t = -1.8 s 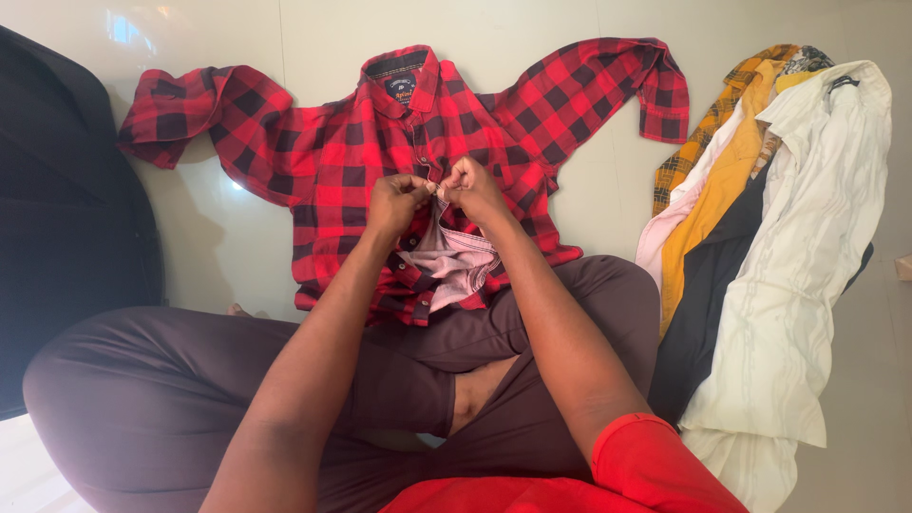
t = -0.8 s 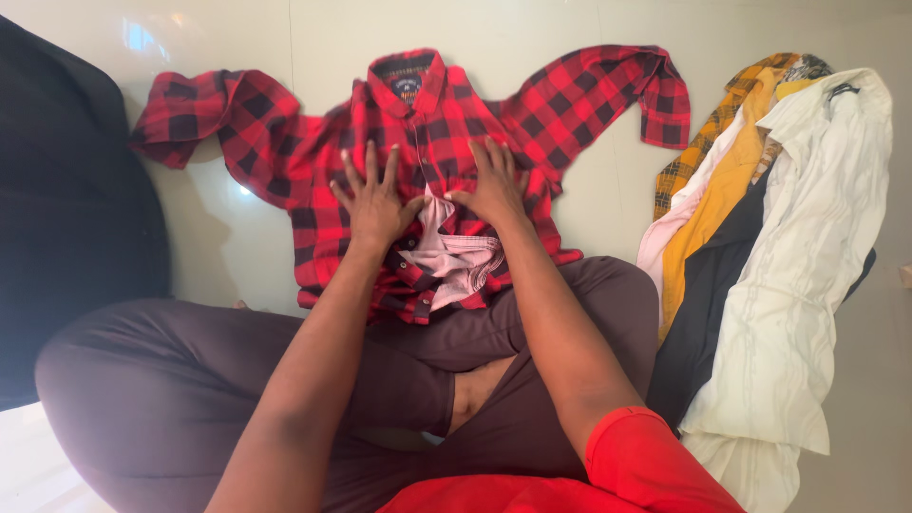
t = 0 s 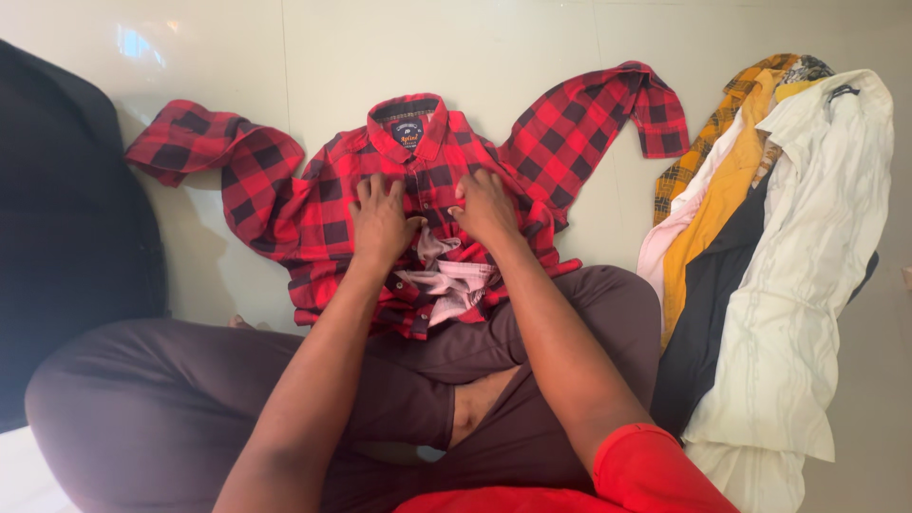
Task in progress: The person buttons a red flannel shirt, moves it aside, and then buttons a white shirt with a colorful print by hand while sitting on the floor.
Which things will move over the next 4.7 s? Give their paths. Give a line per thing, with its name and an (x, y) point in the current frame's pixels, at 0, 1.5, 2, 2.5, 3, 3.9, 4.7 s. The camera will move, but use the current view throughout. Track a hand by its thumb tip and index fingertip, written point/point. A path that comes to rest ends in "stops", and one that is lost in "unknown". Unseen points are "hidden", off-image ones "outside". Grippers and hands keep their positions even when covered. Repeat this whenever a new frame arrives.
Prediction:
left hand: (424, 223)/(402, 186) (412, 210)/(415, 196) (419, 204)/(418, 201) (422, 203)/(421, 199) (423, 202)/(423, 198) stops
right hand: (451, 210)/(460, 195) (428, 211)/(430, 204) (427, 200)/(430, 197) (438, 198)/(433, 198) (437, 198)/(434, 197) (431, 203)/(432, 190) (431, 203)/(441, 190)

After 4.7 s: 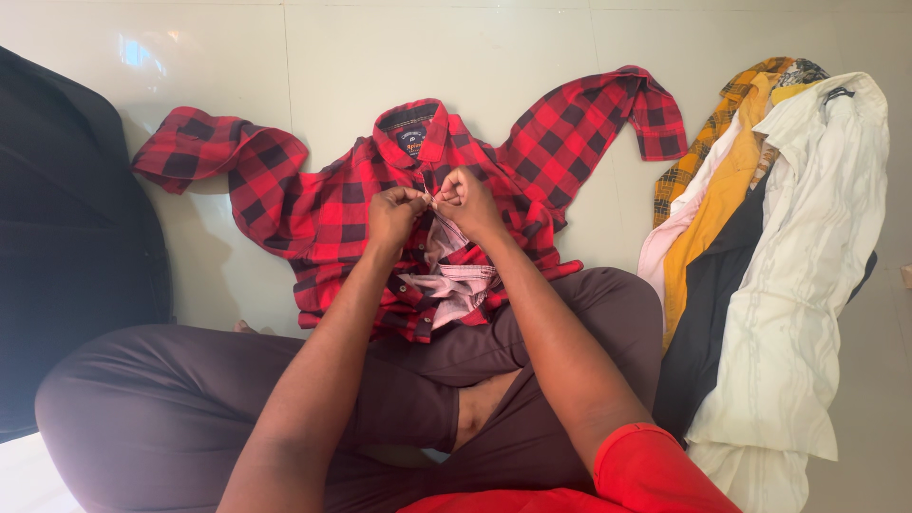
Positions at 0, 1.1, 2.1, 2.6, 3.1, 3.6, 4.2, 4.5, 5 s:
red and black plaid flannel shirt: (426, 214) (426, 213) (423, 169) (419, 149) (415, 154) (414, 164) (406, 165) (404, 179) (417, 179)
left hand: (427, 196)/(427, 200) (430, 205)/(431, 202) (408, 167)/(386, 125) (395, 137)/(377, 96) (394, 241)/(393, 224) (287, 261)/(271, 235) (357, 256)/(350, 223) (366, 294)/(346, 289) (366, 168)/(359, 152)
right hand: (436, 204)/(446, 191) (437, 205)/(446, 196) (468, 171)/(484, 139) (441, 190)/(446, 159) (575, 166)/(592, 151) (521, 204)/(521, 175) (480, 211)/(488, 179) (499, 228)/(513, 220) (478, 177)/(480, 149)

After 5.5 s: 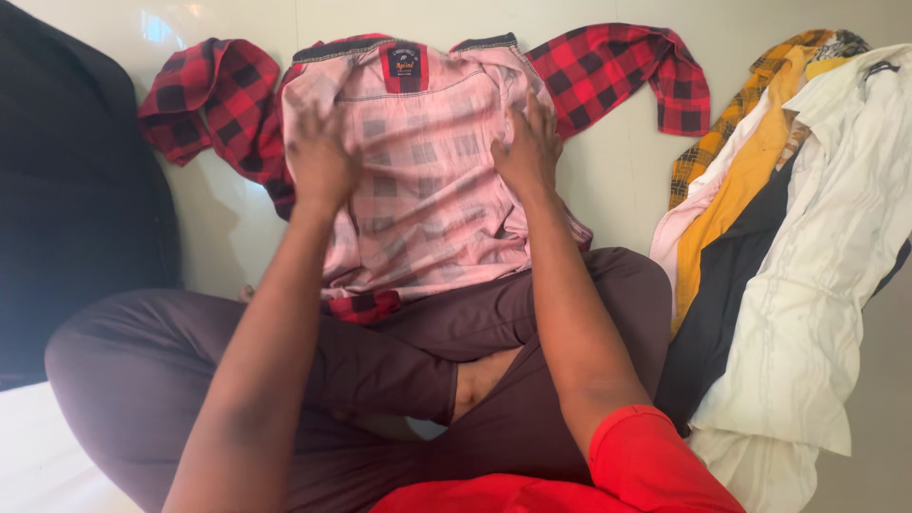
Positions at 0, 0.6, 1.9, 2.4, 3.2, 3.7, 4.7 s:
red and black plaid flannel shirt: (425, 168) (425, 160) (412, 124) (415, 140) (417, 185) (415, 190) hidden
left hand: (355, 151)/(338, 113) (461, 218)/(456, 170) (350, 277)/(348, 263) (350, 253)/(340, 240) (385, 231)/(376, 188) (369, 142)/(356, 132) unknown
right hand: (497, 147)/(513, 108) (499, 181)/(508, 181) (571, 160)/(574, 156) (516, 233)/(515, 220) (493, 194)/(496, 172) (480, 190)/(483, 173) (532, 132)/(533, 131)

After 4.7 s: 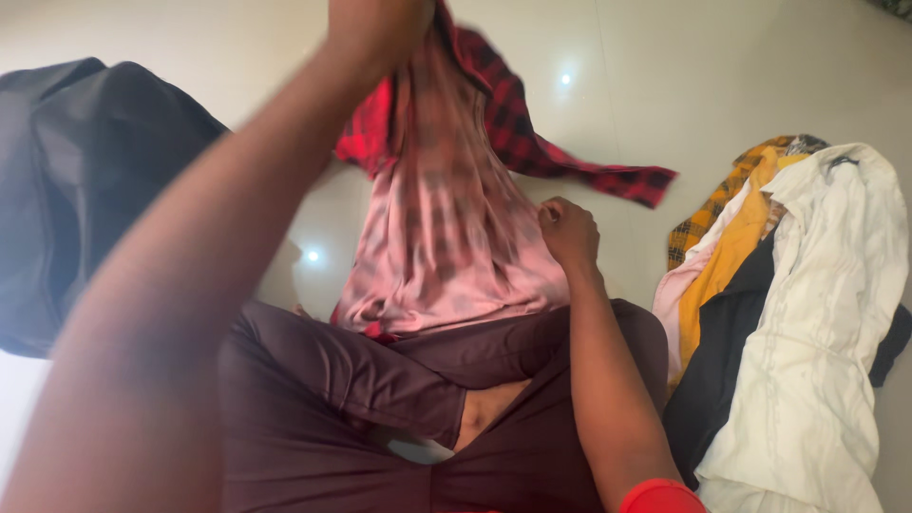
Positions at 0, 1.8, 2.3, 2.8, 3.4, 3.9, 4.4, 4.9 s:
red and black plaid flannel shirt: hidden outside (883, 354) (810, 351) (761, 322) stops

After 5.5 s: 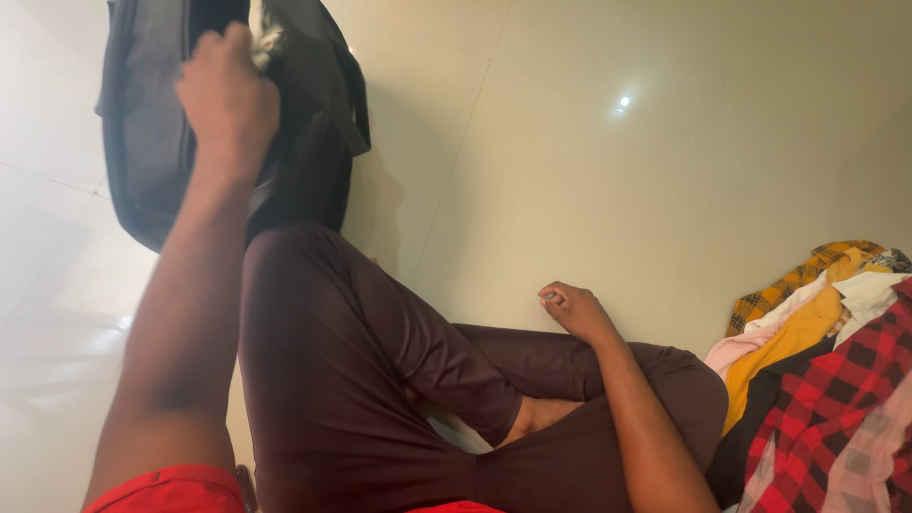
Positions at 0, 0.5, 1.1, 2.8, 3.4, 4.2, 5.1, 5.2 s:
white shirt with colorful print: (262, 40) (421, 175) (542, 278) (500, 191) (542, 189) (524, 185) stops
right hand: (542, 301)/(542, 293) (554, 298)/(554, 292) (648, 283)/(685, 267) (564, 303)/(552, 288) (584, 258)/(580, 254) (557, 253)/(557, 252) (534, 268)/(532, 255) (530, 266)/(538, 248)

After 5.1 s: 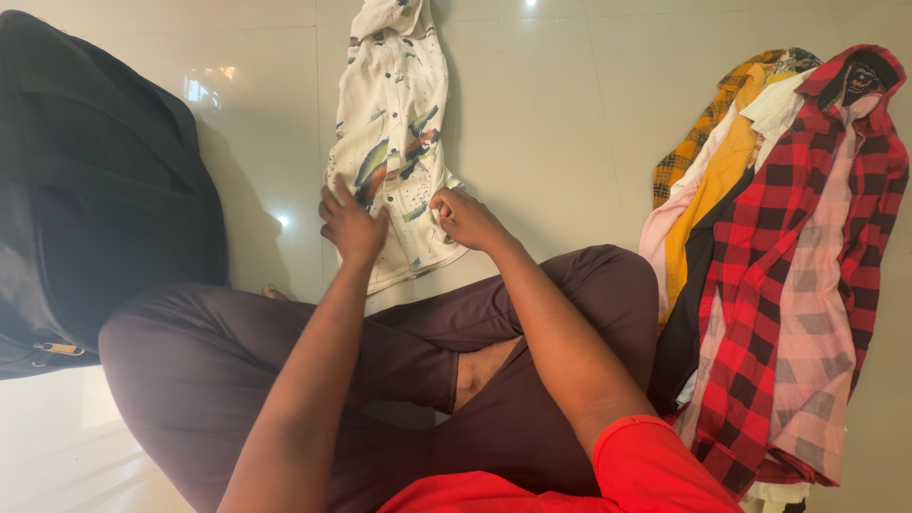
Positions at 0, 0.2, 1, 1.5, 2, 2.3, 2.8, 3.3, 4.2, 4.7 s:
left hand: (386, 212)/(336, 179) (396, 214)/(346, 179) (456, 266)/(430, 220) (458, 246)/(432, 200) (458, 243)/(427, 191) (420, 234)/(412, 227) (404, 353)/(380, 380) (395, 358)/(376, 389) (388, 280)/(374, 286) (393, 207)/(382, 183)
right hand: (442, 221)/(437, 209) (439, 220)/(441, 199) (420, 336)/(433, 317) (364, 335)/(380, 325) (388, 295)/(397, 284) (416, 280)/(421, 279) (413, 356)/(426, 353) (411, 369)/(420, 369) (461, 200)/(468, 175) (450, 220)/(445, 197)

